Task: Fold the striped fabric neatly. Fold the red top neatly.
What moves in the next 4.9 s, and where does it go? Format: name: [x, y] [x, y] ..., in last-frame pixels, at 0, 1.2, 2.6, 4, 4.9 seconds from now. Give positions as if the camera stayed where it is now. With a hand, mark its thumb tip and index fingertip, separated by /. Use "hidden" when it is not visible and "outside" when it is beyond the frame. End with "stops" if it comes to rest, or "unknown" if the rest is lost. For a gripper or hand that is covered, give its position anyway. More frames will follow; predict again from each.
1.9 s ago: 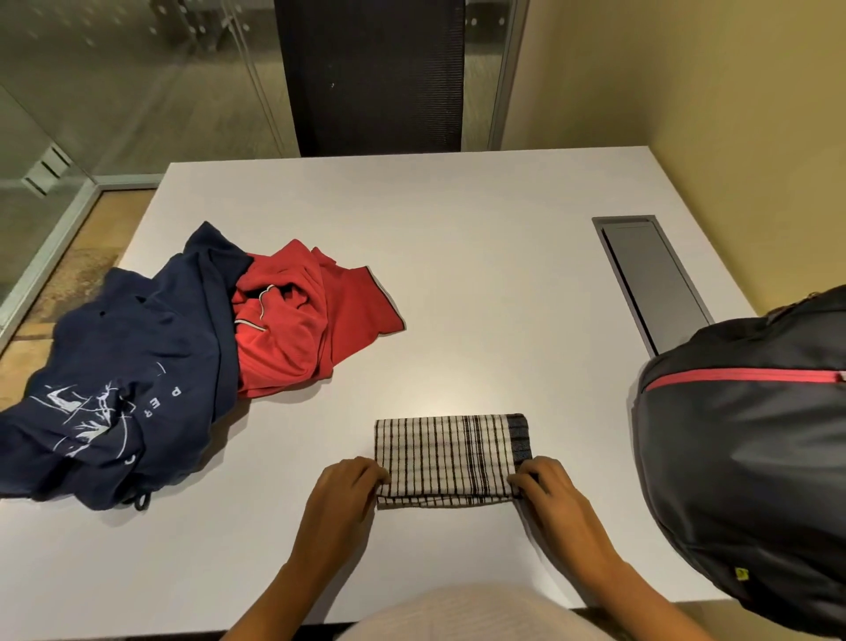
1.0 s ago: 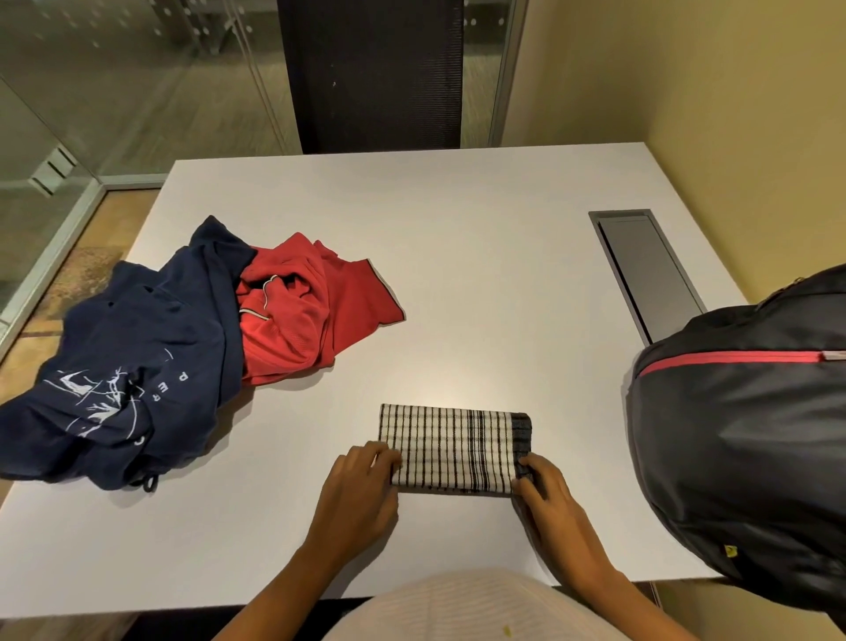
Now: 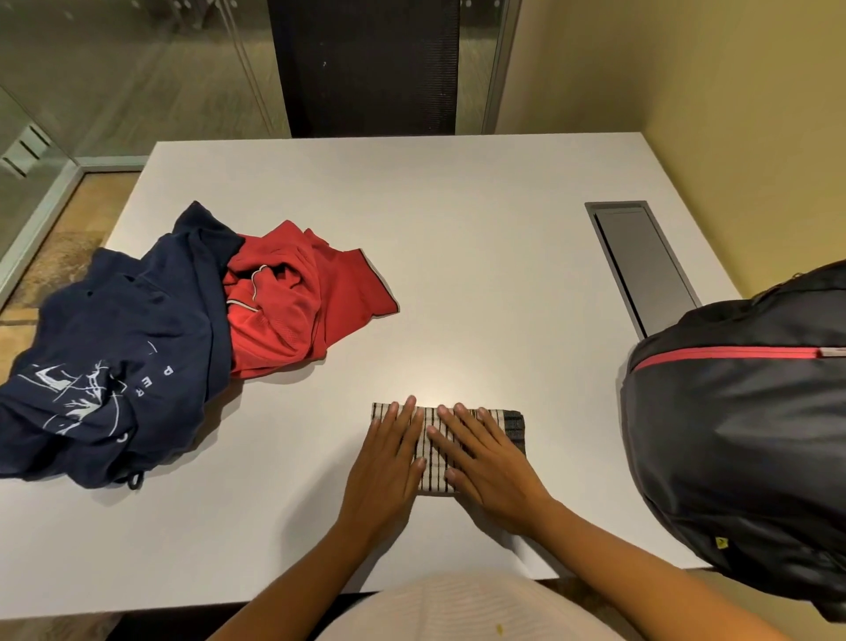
black and white striped cloth: [447, 449] [546, 296] [585, 273] stops
red polo top: [299, 299] [299, 299] [299, 299] [302, 282] [379, 326]
left hand: [418, 455]/[414, 411] [393, 400]/[381, 367] [356, 437]/[364, 412] [175, 323]/[146, 295] [201, 347]/[179, 319]
right hand: [446, 466]/[433, 425] [521, 277]/[524, 259] [463, 407]/[455, 376] [296, 326]/[287, 297] [371, 381]/[379, 361]

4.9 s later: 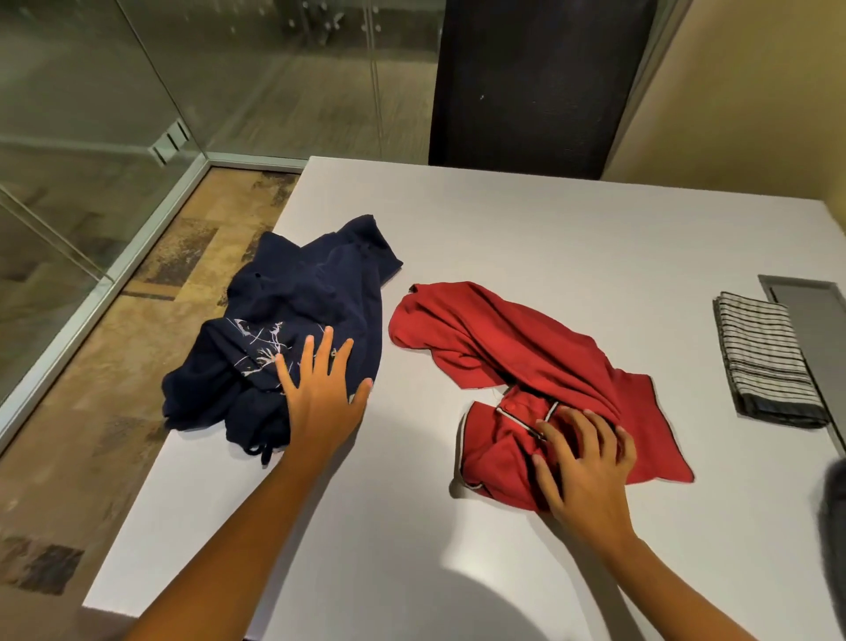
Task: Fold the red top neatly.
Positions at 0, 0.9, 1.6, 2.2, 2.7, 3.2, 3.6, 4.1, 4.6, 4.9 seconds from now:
red polo top: [549, 390] [579, 429] [594, 428] [610, 402] [591, 399] [605, 416] [619, 440] [627, 457] [640, 471] [557, 463]
left hand: [363, 379]/[343, 345] [460, 441]/[453, 414] [502, 375]/[500, 339] [519, 255]/[520, 247] [528, 382]/[534, 369] [534, 490]/[537, 477] [552, 493]/[541, 480] [537, 524]/[542, 510] [517, 459]/[508, 442] [371, 469]/[353, 455]
right hand: [541, 453]/[544, 428] [553, 529]/[532, 499] [593, 359]/[589, 358] [624, 310]/[630, 309] [648, 403]/[654, 390] [664, 444]/[661, 439] [753, 516]/[762, 494] [712, 542]/[708, 497] [573, 543]/[570, 515] [654, 528]/[645, 489]

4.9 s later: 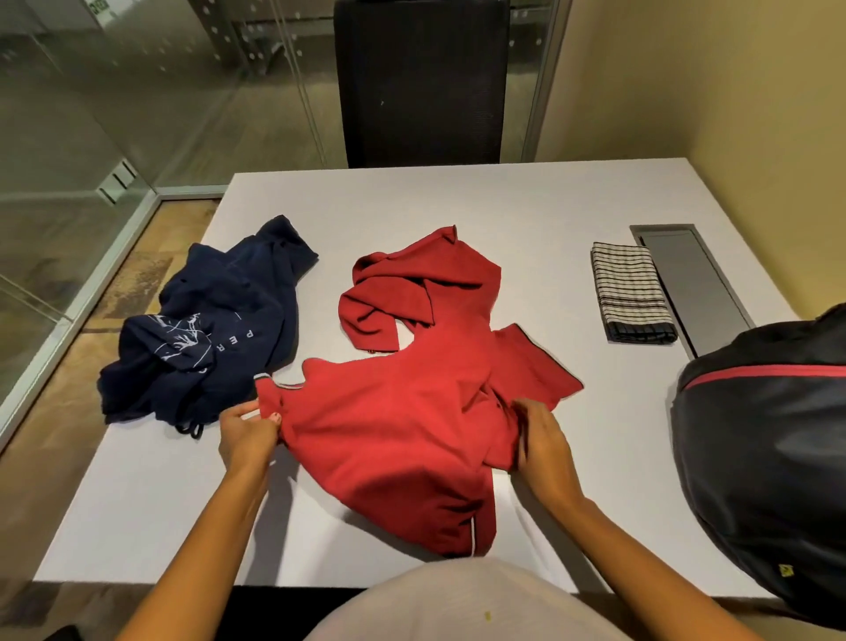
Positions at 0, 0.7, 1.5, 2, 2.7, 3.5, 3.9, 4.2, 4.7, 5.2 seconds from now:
red polo top: [430, 390] [426, 400] [415, 411] [416, 418] [434, 415] [446, 362] [414, 383] [409, 365] [435, 344] [436, 364]
left hand: [278, 421]/[263, 413] [325, 438]/[313, 408] [321, 452]/[307, 425] [361, 413]/[353, 384] [382, 387]/[372, 384] [412, 257]/[412, 245] [302, 257]/[301, 253] [307, 231]/[309, 227] [403, 280]/[389, 260] [391, 356]/[377, 331]
right hand: [524, 436]/[515, 405] [582, 469]/[575, 442] [544, 462]/[541, 432] [512, 453]/[504, 419] [532, 427]/[539, 414] [463, 243]/[456, 237] [421, 300]/[424, 287] [451, 251]/[448, 250] [501, 278]/[493, 258] [538, 389]/[552, 366]

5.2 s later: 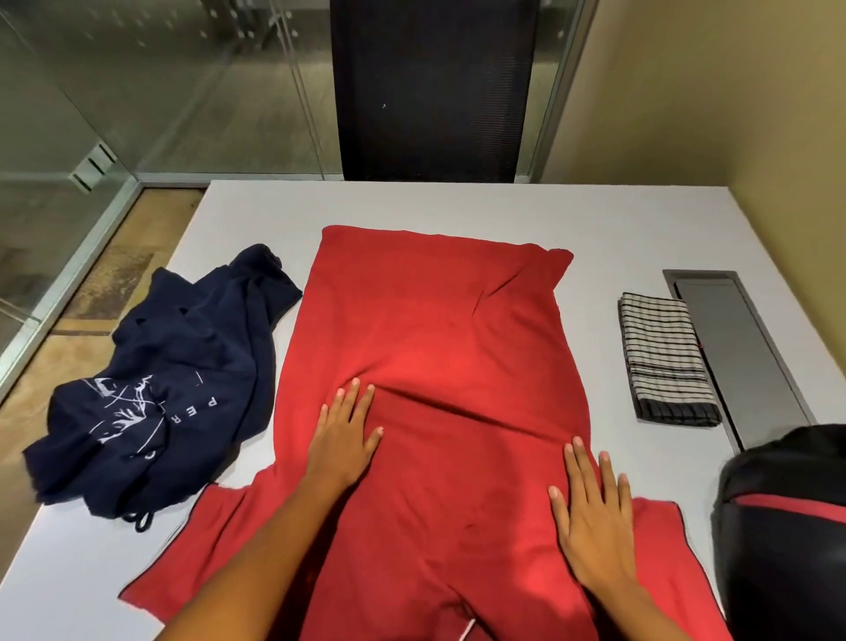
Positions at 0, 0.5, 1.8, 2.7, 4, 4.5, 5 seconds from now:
red polo top: [436, 443] [437, 474] [443, 509] [418, 449] [436, 489] [440, 493] [443, 512]
left hand: [383, 430]/[368, 393] [397, 537]/[391, 491] [563, 616]/outside [437, 532]/[432, 540] [417, 566]/[427, 536] [345, 574]/[334, 526] [322, 560]/[324, 526]
right hand: [558, 488]/[573, 452] [602, 578]/[614, 539] [623, 517]/[606, 542] [582, 295]/[577, 285] [519, 524]/[517, 484] outside [491, 577]/[487, 563]

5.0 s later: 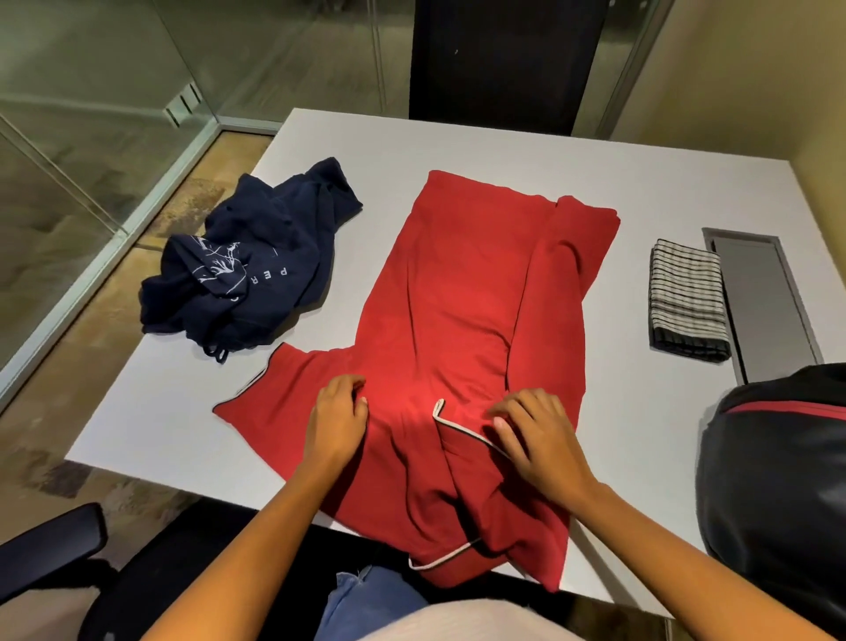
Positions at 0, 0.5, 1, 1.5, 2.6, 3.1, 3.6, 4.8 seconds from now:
red polo top: [463, 370] [458, 356] [449, 328] [451, 317] [466, 343] [468, 364] [472, 366] [480, 356]
left hand: [359, 396]/[362, 375] [352, 367]/[351, 348] [322, 355]/[323, 344] [349, 334]/[351, 322] [325, 369]/[326, 351] [384, 436]/[397, 424] [315, 462]/[324, 454] [388, 390]/[394, 369]
right hand: [495, 411]/[493, 408] [439, 250]/[437, 250] [429, 195]/[417, 193] [495, 167]/[487, 164] [447, 377]/[436, 365] [437, 433]/[443, 397] [455, 420]/[453, 389] [514, 343]/[506, 319]

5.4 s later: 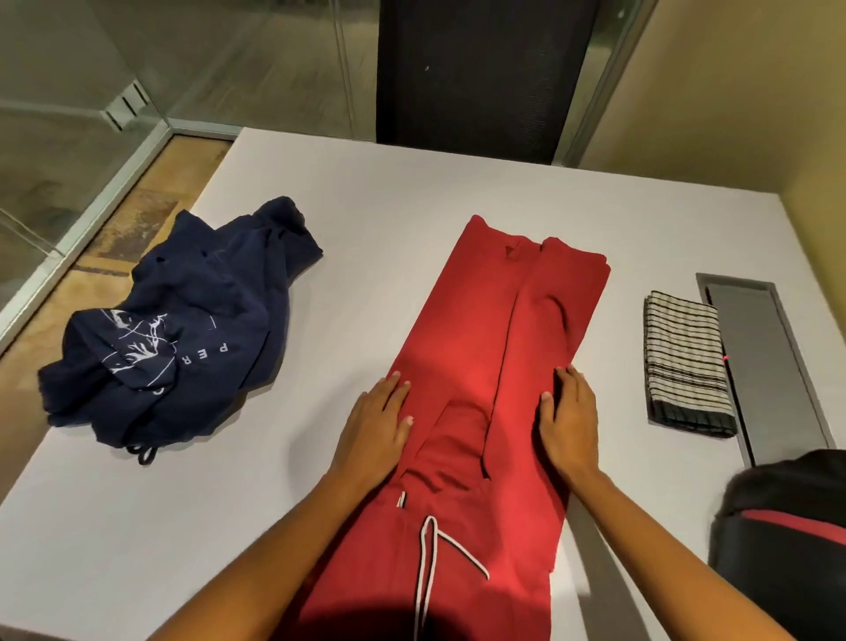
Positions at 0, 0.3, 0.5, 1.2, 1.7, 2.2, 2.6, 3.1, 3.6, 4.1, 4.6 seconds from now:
red polo top: [476, 443] [481, 426] [481, 402] [472, 347] [472, 341] [470, 334] [469, 321] [469, 339] [466, 358] stops
left hand: [413, 405]/[406, 372] [448, 319]/[445, 290] [468, 267]/[458, 242] [468, 231]/[460, 209] [465, 211]/[458, 188] [457, 273]/[448, 247] [461, 245]/[447, 225] [447, 381]/[446, 365] [454, 422]/[479, 384] [536, 377]/[546, 365] [436, 392]/[471, 371]
right hand: [550, 390]/[562, 369] [569, 301]/[591, 296] [574, 259]/[586, 267] [522, 237]/[538, 223] [517, 211]/[524, 193] [495, 300]/[509, 274] [497, 266]/[505, 246] [496, 404]/[500, 380] [487, 458]/[499, 428] [539, 464]/[560, 470] [495, 474]/[503, 459]

